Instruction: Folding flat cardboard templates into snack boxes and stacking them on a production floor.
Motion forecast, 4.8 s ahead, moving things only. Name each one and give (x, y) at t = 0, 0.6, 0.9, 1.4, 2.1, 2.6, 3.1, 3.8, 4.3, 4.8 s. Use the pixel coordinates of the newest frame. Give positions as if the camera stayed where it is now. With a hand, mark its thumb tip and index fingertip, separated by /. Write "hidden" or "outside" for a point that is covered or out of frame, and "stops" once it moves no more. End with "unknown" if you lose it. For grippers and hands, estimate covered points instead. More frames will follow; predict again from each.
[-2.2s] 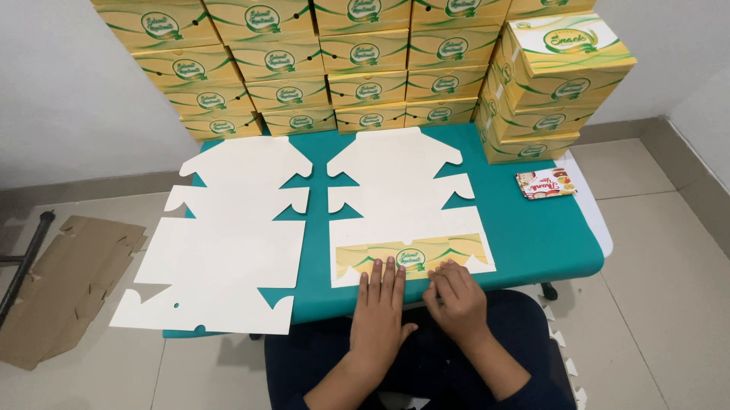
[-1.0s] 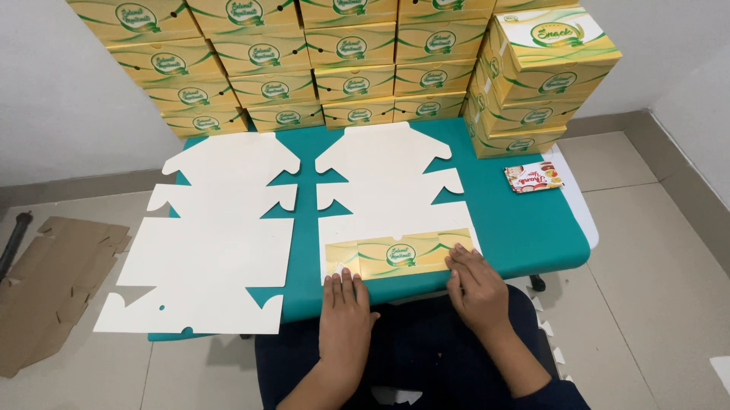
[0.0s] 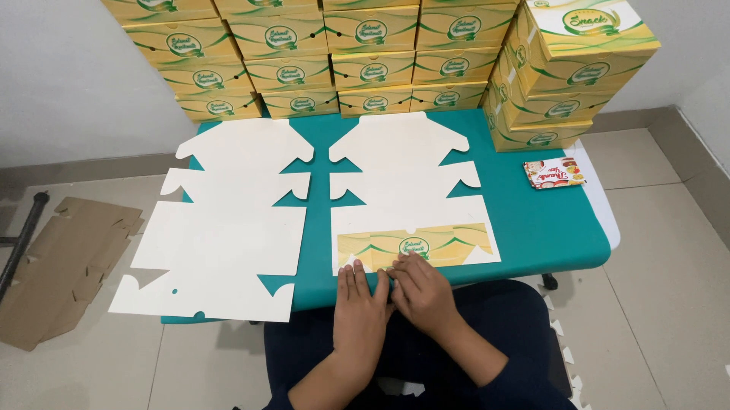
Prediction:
yellow and white cardboard snack box template: (406, 198) (414, 231) (418, 222) (413, 219) (419, 215) (422, 219) (433, 216) (417, 203) stops
left hand: (393, 304)/(375, 273) (448, 380)/(444, 362) (427, 320)/(406, 267) (425, 314)/(402, 257) (421, 303)/(403, 252) (379, 258)/(333, 227) (371, 258)/(341, 231) (405, 299)/(391, 260) stops
right hand: (396, 281)/(391, 271) (463, 301)/(454, 285) (442, 205)/(439, 191) (462, 249)/(467, 247) (498, 254)/(499, 252) (476, 267)/(509, 222) (497, 257)/(551, 225) (399, 276)/(396, 259) (477, 257)/(475, 248) (468, 266)/(464, 259)

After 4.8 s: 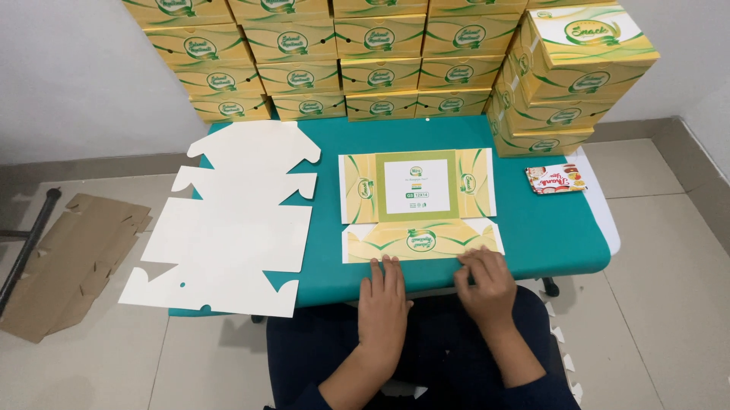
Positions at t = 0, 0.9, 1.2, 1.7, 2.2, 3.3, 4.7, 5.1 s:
yellow and white cardboard snack box template: (419, 205) (445, 158) (404, 225) (396, 225) (402, 226) (400, 223) (399, 224) (400, 217)
left hand: (407, 301)/(389, 258) (398, 304)/(393, 278) (336, 291)/(300, 258) (296, 299)/(305, 275) (308, 316)/(307, 274) (320, 289)/(317, 259) (314, 282)/(321, 261) (315, 288)/(331, 258)
right hand: (467, 265)/(463, 258) (492, 252)/(488, 228) (393, 290)/(380, 266) (379, 302)/(380, 266) (377, 299)/(382, 265) (367, 306)/(382, 266) (353, 306)/(343, 267) (378, 239)/(375, 224)

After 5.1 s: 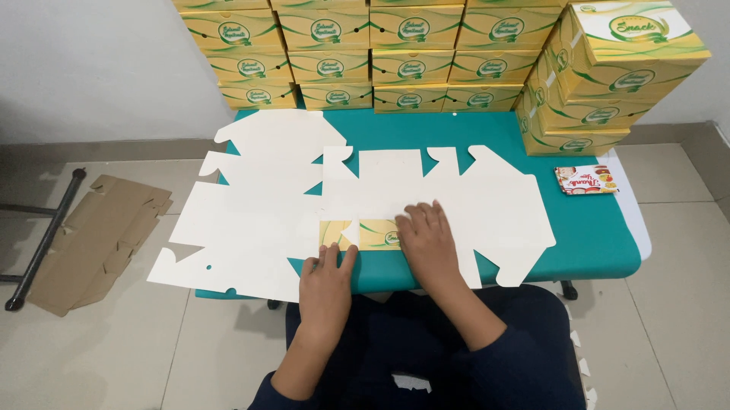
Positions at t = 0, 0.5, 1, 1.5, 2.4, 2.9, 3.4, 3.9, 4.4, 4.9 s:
yellow and white cardboard snack box template: (424, 210) (421, 210) (426, 205) (423, 205) (423, 201) (428, 197) (427, 200) (427, 201) (430, 203) (446, 217)
left hand: (336, 277)/(353, 248) (342, 275)/(356, 250) (344, 276)/(350, 245) (346, 278)/(349, 248) (472, 301)/(433, 241) (465, 298)/(437, 238) (469, 300)/(435, 238) (465, 300)/(436, 237) (465, 300)/(437, 243) (440, 294)/(409, 242)
right hand: (401, 231)/(398, 216) (379, 251)/(381, 250) (466, 292)/(455, 264) (449, 253)/(447, 240) (517, 290)/(507, 251) (481, 255)/(483, 240) (548, 251)/(544, 244) (522, 250)/(519, 241) (569, 252)/(552, 231) (502, 324)/(499, 323)

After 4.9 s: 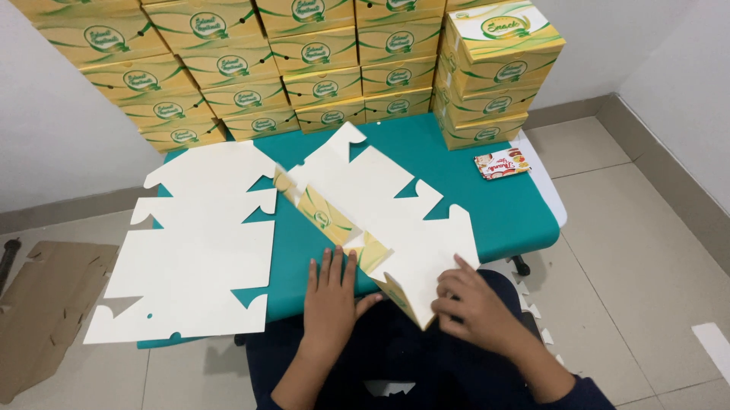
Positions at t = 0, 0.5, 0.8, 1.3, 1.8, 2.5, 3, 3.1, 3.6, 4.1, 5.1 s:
yellow and white cardboard snack box template: (376, 222) (378, 206) (374, 206) (374, 205) (387, 224) (378, 229) (375, 233) (374, 234) (378, 237) (379, 234) (376, 228)
left hand: (385, 297)/(348, 253) (353, 310)/(353, 276) (351, 308)/(352, 280) (353, 307)/(362, 287) (339, 315)/(342, 303) (293, 303)/(268, 278) (312, 312)/(289, 288) (316, 309)/(289, 289) (325, 313)/(299, 284) (326, 313)/(299, 285) (326, 315)/(322, 274)
right hand: (443, 314)/(440, 313) (370, 311)/(363, 305) (363, 314)/(361, 305) (399, 294)/(385, 277) (426, 297)/(411, 274) (324, 281)/(320, 262) (300, 304)/(289, 282) (310, 303)/(300, 283) (328, 302)/(324, 277) (330, 303)/(326, 277) (352, 263)/(350, 253)

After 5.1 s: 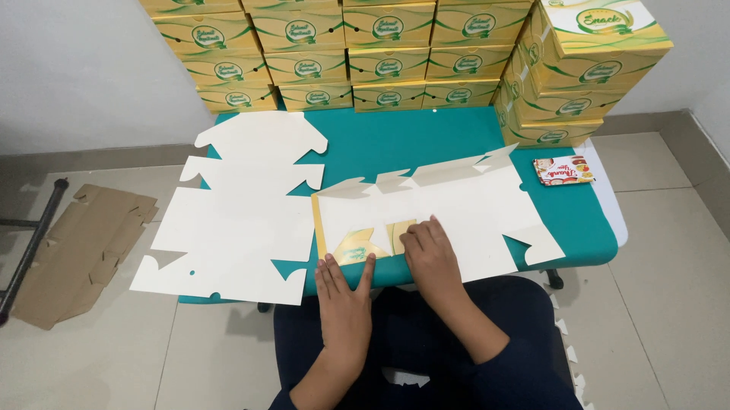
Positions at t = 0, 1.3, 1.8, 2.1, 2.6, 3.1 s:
left hand: (365, 294)/(368, 253) (368, 295)/(370, 254) (393, 311)/(374, 268) (435, 304)/(448, 257) (426, 295)/(434, 256) (428, 288)/(429, 249)
right hand: (404, 246)/(403, 236) (413, 259)/(413, 248) (411, 289)/(408, 252) (440, 298)/(431, 268) (456, 270)/(450, 250) (444, 238)/(450, 223)

